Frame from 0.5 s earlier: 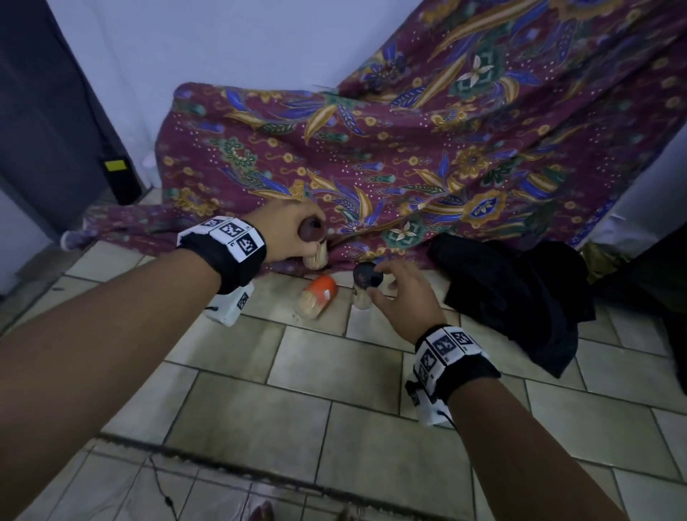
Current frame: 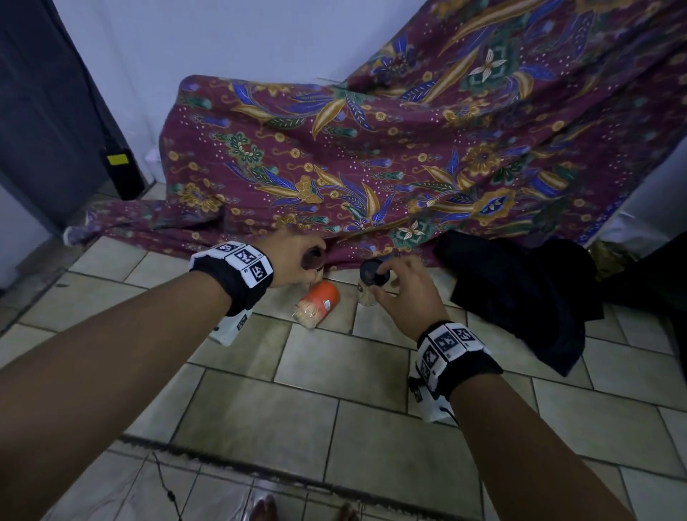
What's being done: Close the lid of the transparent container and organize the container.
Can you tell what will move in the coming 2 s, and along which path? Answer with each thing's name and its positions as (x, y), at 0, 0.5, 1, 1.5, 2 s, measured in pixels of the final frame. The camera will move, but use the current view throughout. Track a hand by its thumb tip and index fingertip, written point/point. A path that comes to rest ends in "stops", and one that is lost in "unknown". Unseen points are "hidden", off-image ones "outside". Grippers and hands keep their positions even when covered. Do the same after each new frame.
orange and clear toothpick container: (317, 304) (318, 308) (339, 287) (343, 281) (345, 285)
left hand: (316, 275)/(323, 245) (298, 326)/(336, 288) (343, 287)/(342, 278) (347, 286)/(335, 273) (351, 286)/(350, 264)

